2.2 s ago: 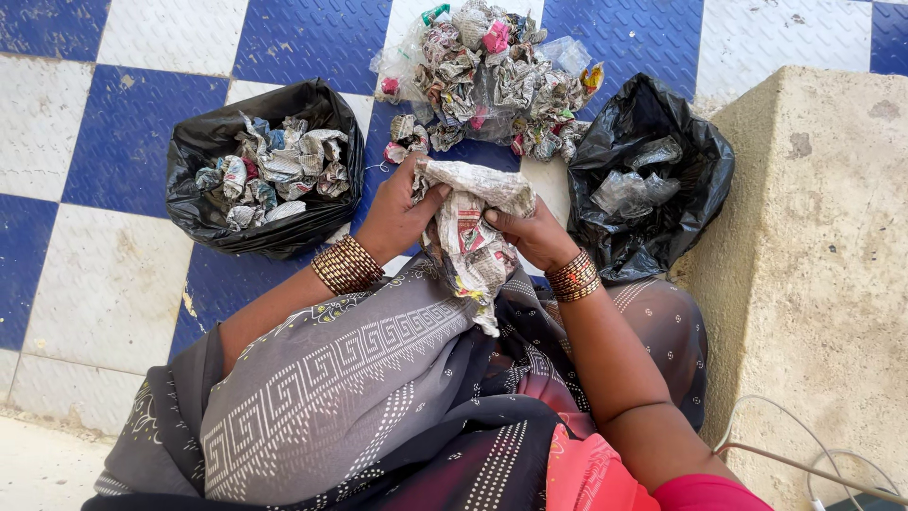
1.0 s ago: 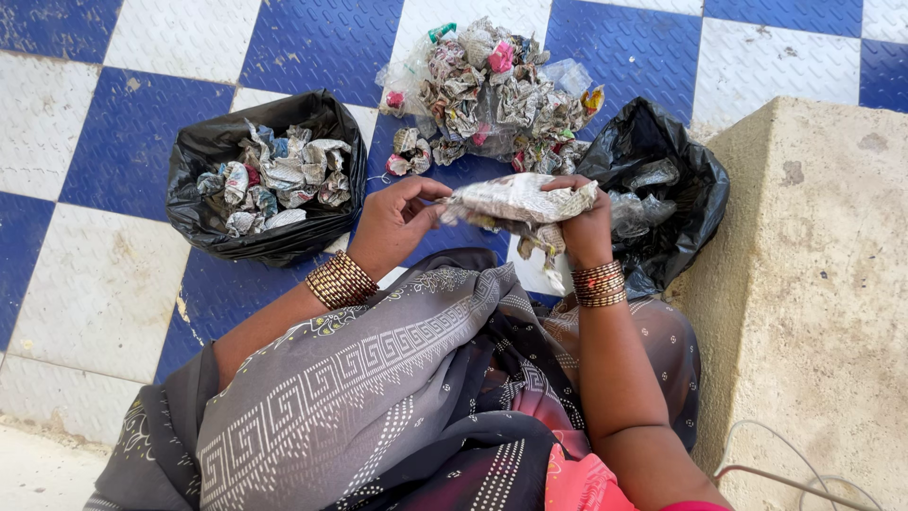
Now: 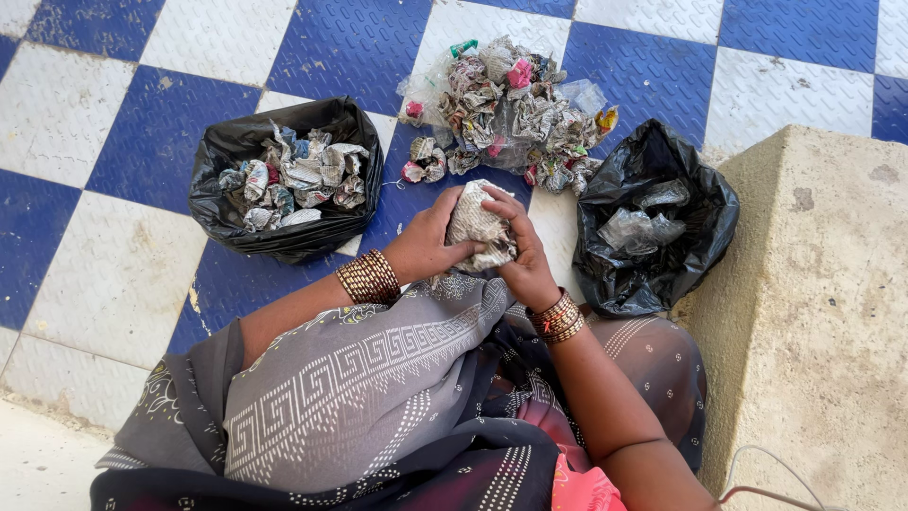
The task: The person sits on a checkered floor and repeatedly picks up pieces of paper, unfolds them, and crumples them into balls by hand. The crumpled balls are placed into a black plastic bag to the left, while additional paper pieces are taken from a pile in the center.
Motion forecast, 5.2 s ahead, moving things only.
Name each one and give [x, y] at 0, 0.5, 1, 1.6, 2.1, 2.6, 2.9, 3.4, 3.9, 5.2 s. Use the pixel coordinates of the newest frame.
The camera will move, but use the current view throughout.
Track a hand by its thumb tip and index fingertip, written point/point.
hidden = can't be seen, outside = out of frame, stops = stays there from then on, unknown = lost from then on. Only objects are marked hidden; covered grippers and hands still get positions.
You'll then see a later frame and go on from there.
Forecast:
large crumpled newspaper piece with red print: [481, 224] [483, 241] [495, 239] [487, 232] [467, 233] [500, 228] [494, 226] [464, 218] [481, 226] [466, 224]
left hand: [482, 250]/[472, 187] [467, 244]/[487, 224] [480, 238]/[476, 216] [476, 240]/[473, 198] [450, 218]/[472, 201] [473, 247]/[486, 212] [484, 250]/[474, 216] [450, 219]/[446, 199] [471, 245]/[463, 224] [463, 227]/[454, 214]
right hand: [483, 257]/[482, 206] [481, 267]/[489, 199] [506, 223]/[511, 204] [498, 232]/[505, 206] [484, 250]/[485, 214] [506, 234]/[513, 210] [503, 231]/[507, 204] [479, 250]/[486, 200] [486, 237]/[494, 208] [486, 232]/[478, 214]

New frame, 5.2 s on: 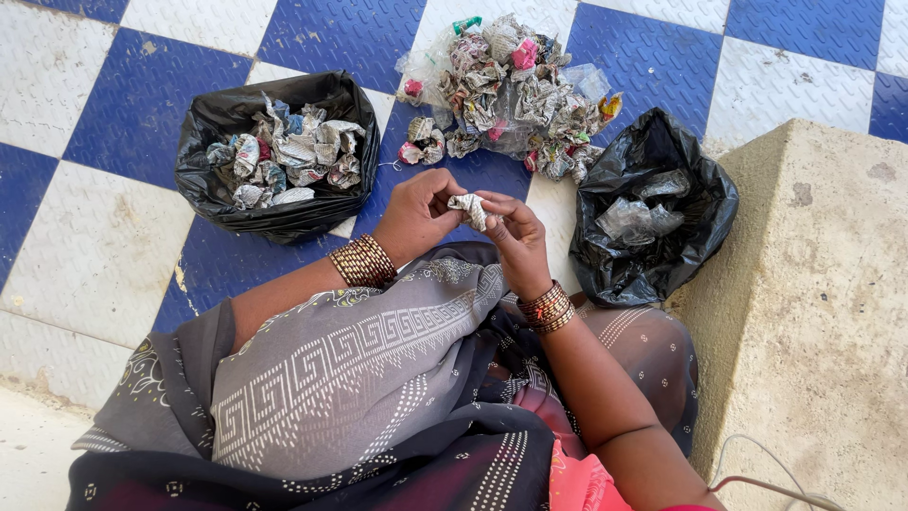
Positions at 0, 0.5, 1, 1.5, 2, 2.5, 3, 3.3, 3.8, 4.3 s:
large crumpled newspaper piece with red print: [470, 210] [485, 215] [493, 229] [487, 225] [484, 214] [462, 200] [438, 209] [417, 219] [359, 203] [320, 192]
left hand: [466, 213]/[459, 200] [475, 225]/[475, 207] [483, 237]/[482, 216] [490, 248]/[497, 196] [485, 225]/[494, 191] [462, 204]/[472, 183] [439, 212]/[447, 195] [423, 223]/[428, 206] [303, 179]/[306, 173] [322, 201]/[316, 183]
right hand: [490, 220]/[482, 201] [491, 217]/[485, 199] [498, 228]/[494, 213] [494, 225]/[497, 213] [489, 221]/[494, 208] [474, 234]/[475, 194] [475, 233]/[470, 215] [483, 227]/[475, 216] [482, 233]/[475, 222] [529, 209]/[527, 197]

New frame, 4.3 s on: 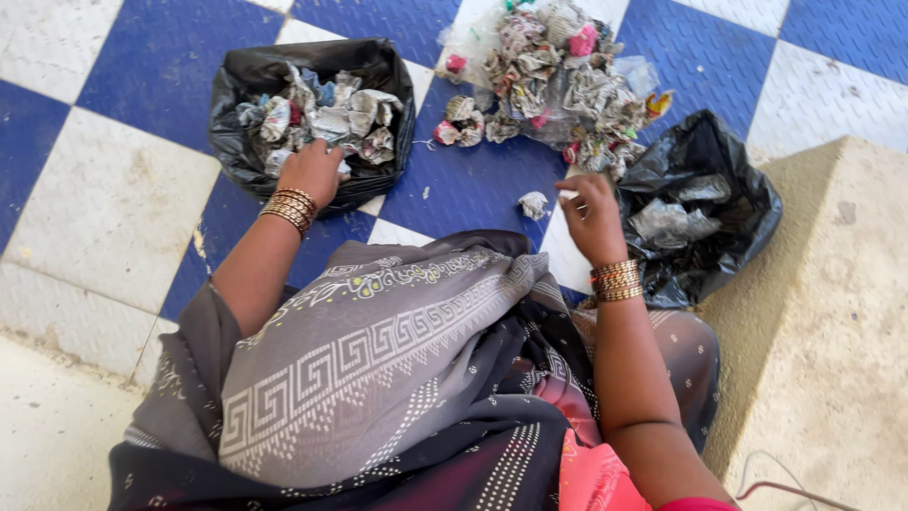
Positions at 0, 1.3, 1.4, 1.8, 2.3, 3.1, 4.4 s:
small crumpled newspaper piece with black text: [533, 206] [513, 192] [506, 187] [507, 191] [507, 209] [509, 202] [553, 174]
left hand: [340, 177]/[334, 158] [516, 228]/[514, 177] [516, 216]/[511, 178] [496, 196]/[488, 181] [489, 188]/[483, 178] [505, 196]/[507, 194] [475, 148]/[468, 131]
right hand: [562, 201]/[561, 188] [517, 211]/[527, 171] [511, 219]/[523, 169] [532, 202]/[540, 175] [517, 212]/[526, 195] [532, 208]/[525, 192] [601, 178]/[669, 143]

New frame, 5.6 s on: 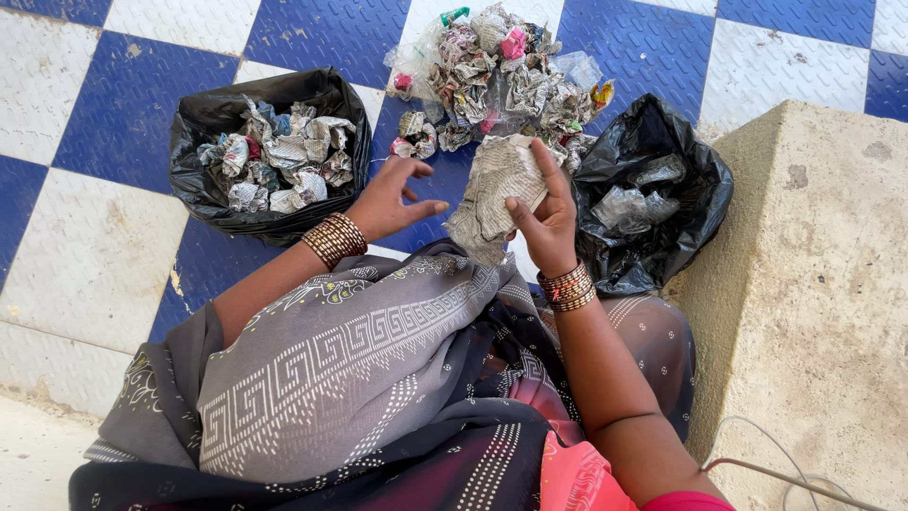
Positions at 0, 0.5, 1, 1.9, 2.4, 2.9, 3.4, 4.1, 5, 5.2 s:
small crumpled newspaper piece with black text: [497, 194] [482, 175] [465, 186] [471, 215] [471, 218] [487, 205] [472, 211] [447, 224] [462, 226] [463, 220]
left hand: [443, 209]/[429, 172] [447, 179]/[442, 184] [426, 159]/[424, 173] [448, 212]/[434, 195] [453, 198]/[435, 194] [469, 216]/[473, 204] [455, 221]/[454, 201] [433, 210]/[438, 197] [446, 235]/[452, 211] [452, 244]/[453, 204]
right hand: [506, 199]/[540, 141] [515, 200]/[576, 133] [497, 199]/[504, 165] [500, 194]/[505, 189] [482, 212]/[500, 173] [488, 201]/[493, 183] [468, 215]/[473, 198] [448, 246]/[443, 213] [469, 227]/[465, 219] [471, 223]/[466, 209]

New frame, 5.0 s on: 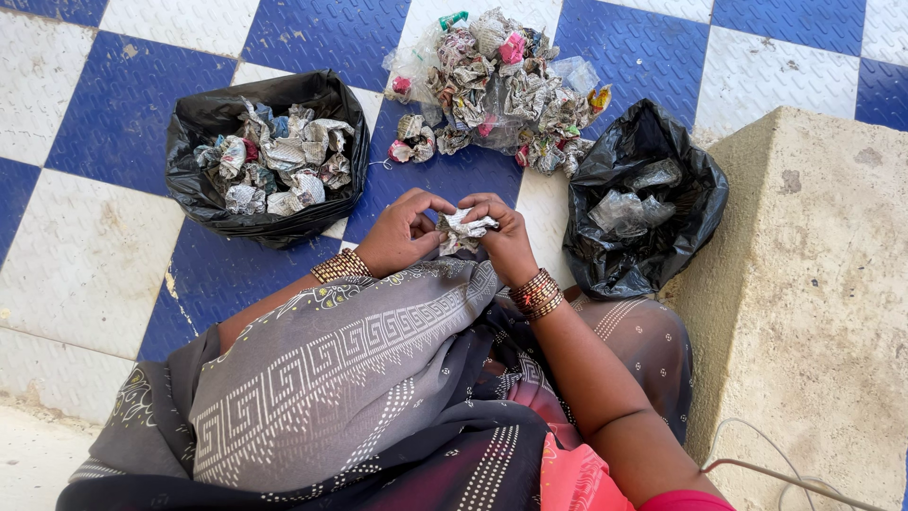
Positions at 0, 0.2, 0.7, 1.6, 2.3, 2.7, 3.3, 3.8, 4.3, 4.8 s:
small crumpled newspaper piece with black text: [461, 230] [462, 224] [450, 223] [448, 219] [472, 196] [472, 188] [473, 181] [492, 175] [444, 187] [459, 198]
left hand: [445, 239]/[451, 214] [451, 248]/[452, 208] [443, 233]/[432, 221] [433, 220]/[416, 220] [446, 216]/[442, 205] [294, 65]/[293, 53] [242, 141]/[239, 85] [443, 182]/[431, 158] [449, 182]/[451, 173] [457, 199]/[449, 197]
right hand: [467, 231]/[464, 222] [469, 227]/[464, 213] [451, 231]/[450, 211] [454, 238]/[447, 213] [489, 205]/[486, 198] [488, 195]/[483, 188] [485, 189]/[484, 181] [503, 182]/[504, 175] [462, 190]/[461, 179] [466, 193]/[473, 189]

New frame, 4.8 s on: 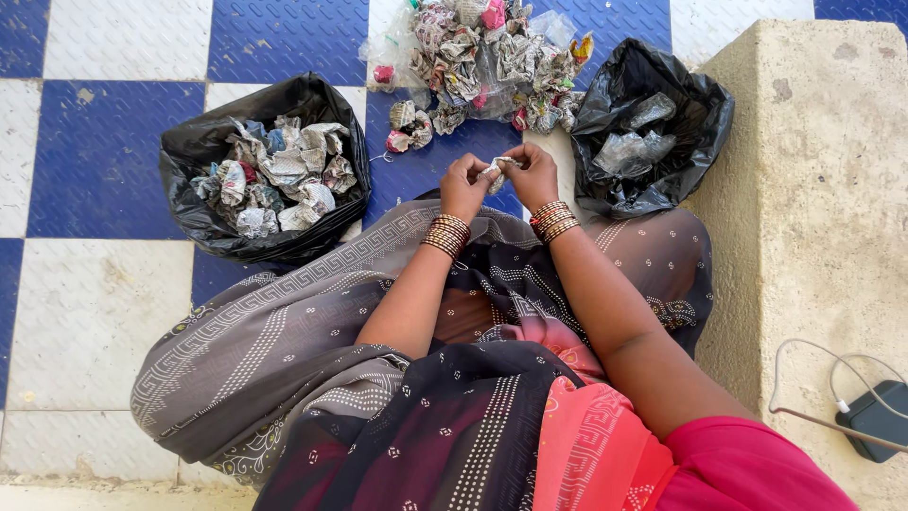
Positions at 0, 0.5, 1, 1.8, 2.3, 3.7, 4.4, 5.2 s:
small crumpled newspaper piece with black text: [495, 172] [475, 167] [492, 171] [490, 174] [490, 178] [489, 182] [489, 177] [322, 114]
left hand: [495, 173]/[486, 173] [470, 163]/[470, 166] [484, 169]/[478, 167] [486, 183]/[482, 163] [487, 186]/[485, 167] [485, 182]/[483, 182] [485, 177]/[484, 176] [330, 116]/[300, 107]
right hand: [501, 165]/[506, 159] [486, 186]/[479, 156] [495, 175]/[498, 158] [489, 189]/[492, 158] [489, 190]/[492, 169] [493, 185]/[495, 179] [491, 183]/[493, 170] [493, 200]/[492, 191]

